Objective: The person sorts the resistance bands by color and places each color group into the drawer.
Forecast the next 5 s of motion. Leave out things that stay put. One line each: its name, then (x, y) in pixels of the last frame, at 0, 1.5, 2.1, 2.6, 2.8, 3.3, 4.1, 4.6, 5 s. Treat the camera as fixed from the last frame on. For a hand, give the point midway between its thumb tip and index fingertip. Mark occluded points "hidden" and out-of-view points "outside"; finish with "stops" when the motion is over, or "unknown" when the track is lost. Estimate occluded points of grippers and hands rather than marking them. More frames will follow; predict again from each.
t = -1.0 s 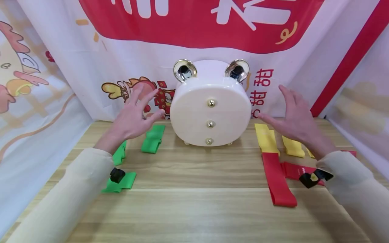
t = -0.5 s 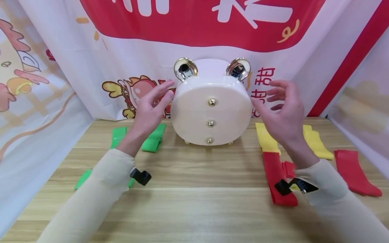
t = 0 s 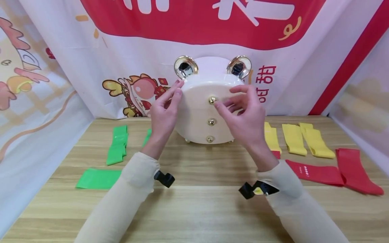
white top drawer with gold knob: (212, 99) (212, 99) (212, 99) (212, 99) (213, 100) (213, 103) (213, 110) (213, 114) (213, 117)
right hand: (221, 97) (208, 103) (208, 102) (210, 103) (210, 104) (211, 108) (211, 119) (211, 126) (211, 130)

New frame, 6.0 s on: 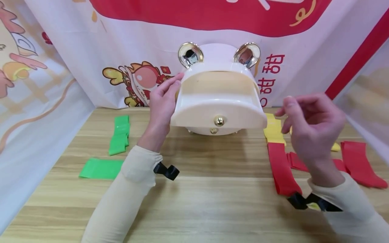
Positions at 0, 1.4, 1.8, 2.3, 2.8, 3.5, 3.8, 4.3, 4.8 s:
yellow resistance band: (274, 130) (274, 130) (274, 130) (274, 131) (275, 131) (279, 127) (282, 124) (283, 120) (280, 120)
right hand: (282, 100) (273, 135) (272, 140) (272, 143) (274, 137) (279, 124) (283, 117) (291, 108) (291, 102)

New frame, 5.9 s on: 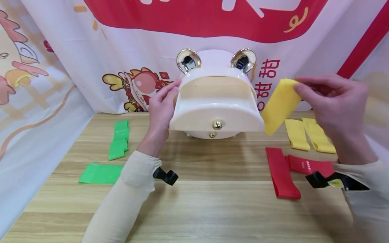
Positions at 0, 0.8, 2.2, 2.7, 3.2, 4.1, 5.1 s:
yellow resistance band: (281, 107) (280, 66) (236, 84) (224, 91) (211, 95) hidden (235, 103)
right hand: (295, 79) (305, 24) (246, 63) (228, 75) (213, 88) (209, 91) (281, 83)

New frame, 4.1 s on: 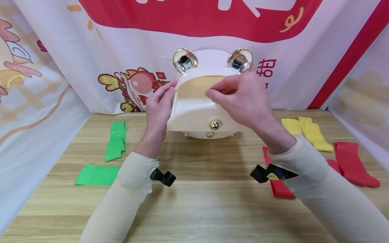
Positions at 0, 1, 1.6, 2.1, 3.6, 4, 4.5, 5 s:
right hand: (206, 91) (278, 82) (302, 103) (304, 121) (293, 145) (294, 145) (297, 130) (303, 119)

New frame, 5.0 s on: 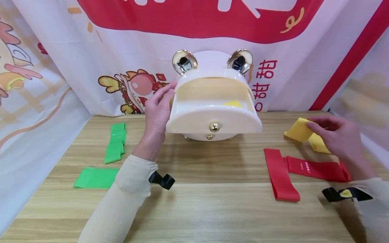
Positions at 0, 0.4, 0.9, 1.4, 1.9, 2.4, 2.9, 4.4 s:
yellow resistance band: (299, 130) (300, 132) (293, 130) (290, 130) (282, 114) (280, 80) (261, 68) (224, 93)
right hand: (304, 121) (309, 114) (305, 109) (302, 108) (296, 87) (299, 39) (279, 24) (223, 78)

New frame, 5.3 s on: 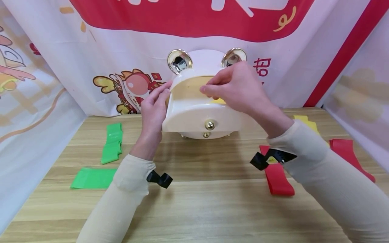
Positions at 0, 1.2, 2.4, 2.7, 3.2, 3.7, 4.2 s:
yellow resistance band: (219, 100) (227, 101) stops
right hand: (201, 88) (280, 74) (315, 127) (317, 132) (316, 140) (312, 144) (313, 144)

